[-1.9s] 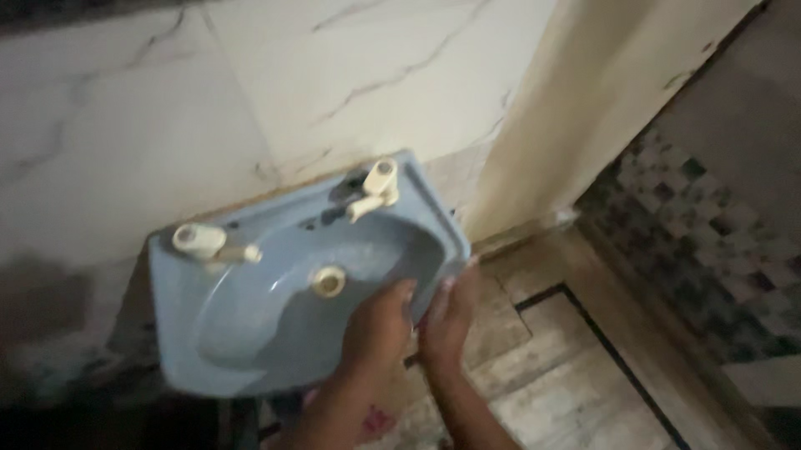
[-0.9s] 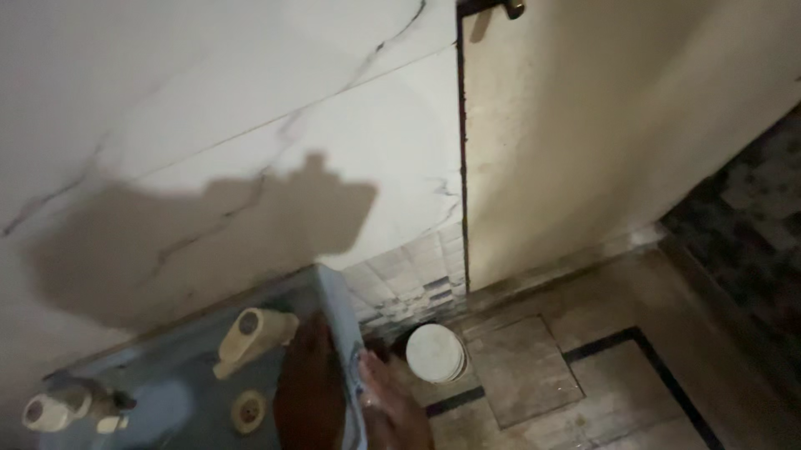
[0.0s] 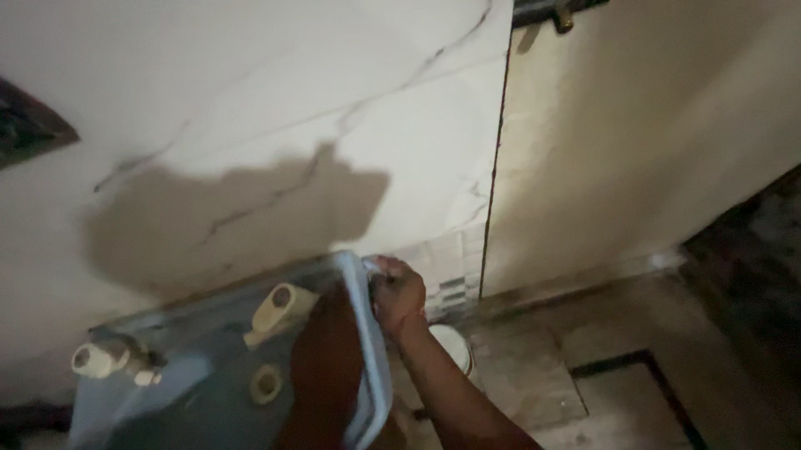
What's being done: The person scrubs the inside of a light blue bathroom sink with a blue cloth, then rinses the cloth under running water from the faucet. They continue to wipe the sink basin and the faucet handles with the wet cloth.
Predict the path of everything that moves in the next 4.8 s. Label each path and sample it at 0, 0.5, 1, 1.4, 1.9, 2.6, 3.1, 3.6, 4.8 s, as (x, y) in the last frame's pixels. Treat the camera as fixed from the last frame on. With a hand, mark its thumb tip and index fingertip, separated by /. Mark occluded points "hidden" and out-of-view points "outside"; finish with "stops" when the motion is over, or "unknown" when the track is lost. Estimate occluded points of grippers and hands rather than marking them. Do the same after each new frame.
blue cloth: (373, 269) (383, 295) (386, 354) (395, 381) (410, 385) (333, 284) (338, 273) (356, 281) (345, 309)
left hand: (357, 335)/(351, 311) (354, 328)/(345, 298) (360, 326)/(353, 305) (364, 326)/(355, 302) (349, 311)/(346, 299) (283, 346)/(268, 336) (291, 349)/(276, 346) (303, 353)/(290, 345) (320, 316)/(316, 317)
right hand: (375, 281)/(366, 263) (385, 316)/(377, 296) (394, 355)/(383, 339) (396, 353)/(383, 332) (404, 383)/(399, 358) (332, 300)/(324, 285) (337, 303)/(329, 285) (348, 309)/(345, 297) (372, 317)/(331, 283)

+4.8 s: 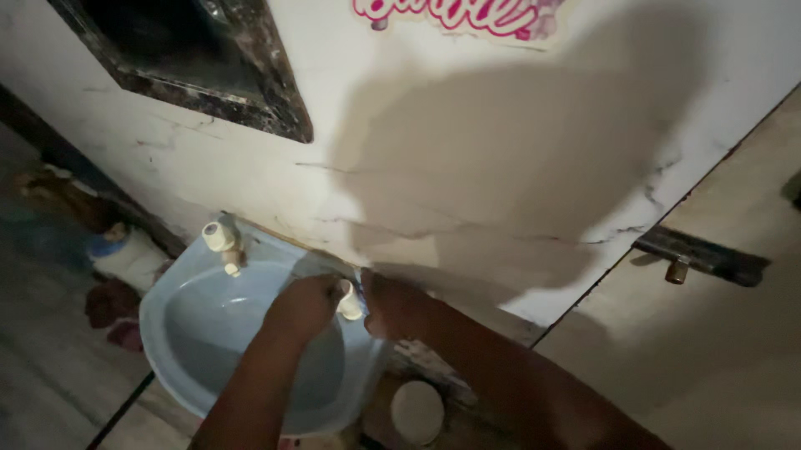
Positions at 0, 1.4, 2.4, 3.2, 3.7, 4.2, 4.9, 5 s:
blue cloth: (362, 297) hidden (362, 301) (357, 296) (359, 298) (356, 301) (361, 312) (337, 357)
right hand: (374, 317)/(367, 273) (376, 323)/(361, 280) (387, 329)/(371, 299) (377, 322)/(356, 279) (368, 305)/(357, 286) (368, 309)/(348, 272) (375, 332)/(362, 298) (353, 369)/(336, 338)

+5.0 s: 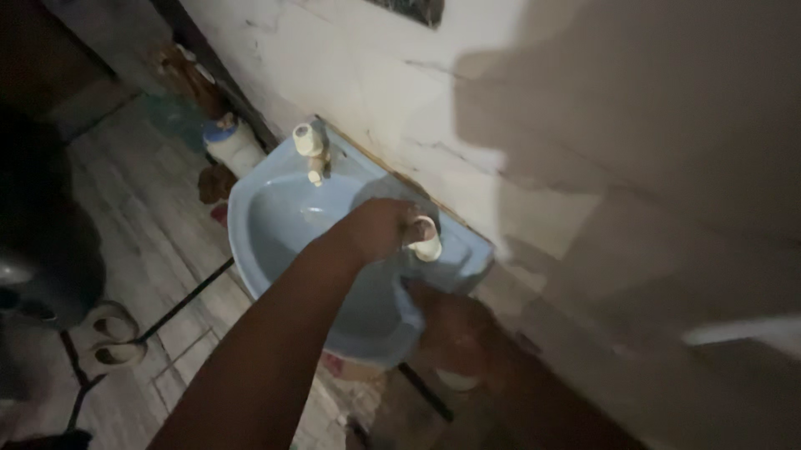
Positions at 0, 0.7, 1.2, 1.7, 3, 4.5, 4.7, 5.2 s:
blue cloth: (411, 300) (428, 270) (423, 268) (429, 270) (406, 259) hidden hidden (322, 186)
left hand: (430, 235)/(420, 224) (436, 234)/(425, 221) (443, 237)/(440, 231) (444, 241)/(433, 238) (325, 223)/(347, 220) (316, 142)/(326, 141) (314, 145)/(323, 146) (324, 140)/(322, 127)
right hand: (424, 316)/(413, 281) (427, 305)/(410, 284) (436, 303)/(428, 278) (440, 315)/(435, 293) (404, 253)/(410, 251) (377, 303)/(382, 315) (380, 284)/(386, 291) (315, 189)/(325, 188)

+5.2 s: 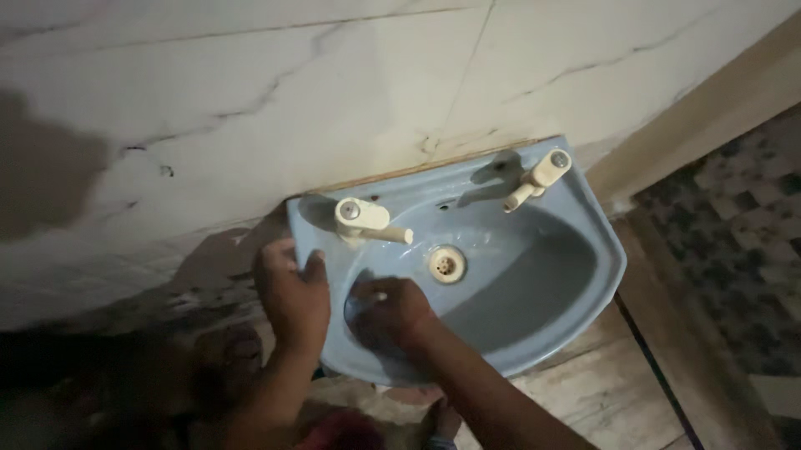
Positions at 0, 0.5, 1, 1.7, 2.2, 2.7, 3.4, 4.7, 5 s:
blue cloth: (358, 304) (349, 311) (372, 267) (346, 304) (351, 271) (406, 339) (366, 337) (388, 251) (379, 247)
left hand: (321, 258)/(297, 250) (321, 249)/(287, 242) (325, 250)/(290, 243) (328, 248)/(293, 243) (325, 253)/(290, 246) (323, 249)/(287, 243) (324, 245)/(290, 240) stops
right hand: (362, 313)/(360, 303) (354, 320)/(356, 308) (377, 282)/(376, 269) (355, 317)/(352, 299) (364, 289)/(360, 285) (410, 334)/(398, 329) (379, 338)/(372, 327) (382, 249)/(386, 241) (372, 249)/(377, 247)

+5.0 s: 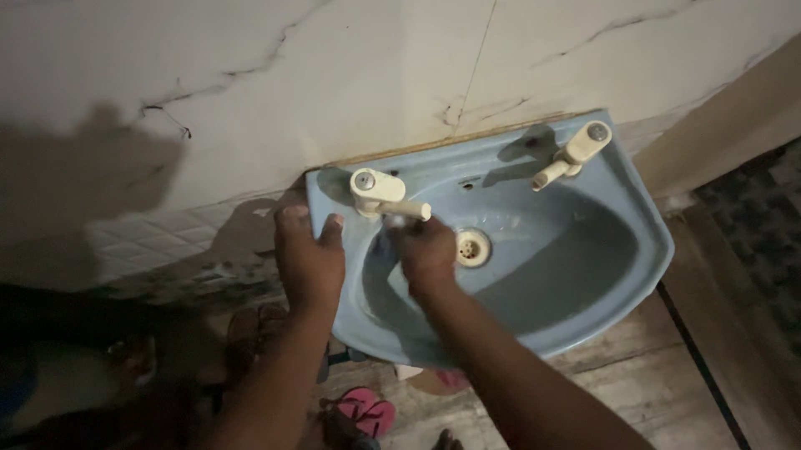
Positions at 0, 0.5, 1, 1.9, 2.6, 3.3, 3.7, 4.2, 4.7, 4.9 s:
blue cloth: (394, 230) (393, 233) (374, 255) (400, 318) (424, 263) (446, 213) (433, 197) (423, 197) (469, 183) (463, 189)
left hand: (336, 219)/(303, 214) (339, 223)/(316, 211) (340, 220)/(324, 213) (333, 221)/(320, 214) (359, 238)/(364, 235) (361, 238)/(365, 226) (368, 242)/(359, 218) stops
right hand: (387, 231)/(393, 230) (391, 235)/(394, 232) (382, 261)/(388, 255) (408, 320)/(420, 318) (466, 323)/(484, 315) (452, 207)/(457, 205) (435, 201)/(446, 196) (423, 201)/(433, 202) (470, 187)/(477, 188) (462, 190)/(473, 188)

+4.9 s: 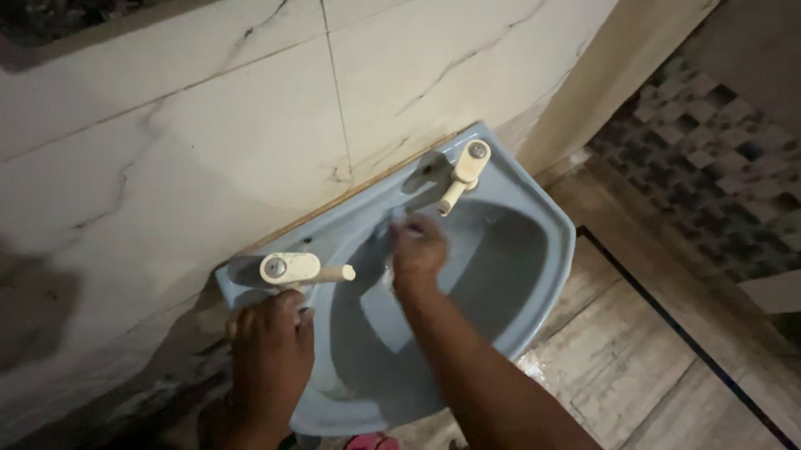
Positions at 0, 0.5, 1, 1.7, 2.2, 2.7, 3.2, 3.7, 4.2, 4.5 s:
blue cloth: (393, 225) (372, 239) (351, 254) (413, 222) (376, 234) (427, 223) (365, 267) (372, 263) (399, 247) (380, 267)
left hand: (312, 320)/(299, 303) (300, 311)/(305, 296) (311, 310)/(307, 296) (315, 317)/(303, 302) (321, 315)/(317, 307) (320, 320)/(317, 311) (318, 313)/(313, 304) (317, 318)/(313, 300) (320, 317)/(316, 307) (324, 319)/(319, 307)
right hand: (392, 226)/(401, 221) (379, 242)/(387, 237) (355, 265)/(360, 255) (407, 228)/(410, 218) (381, 241)/(383, 236) (430, 217)/(431, 217) (367, 260)/(373, 250) (383, 265)/(377, 260) (404, 242)/(407, 238) (379, 264)/(384, 265)

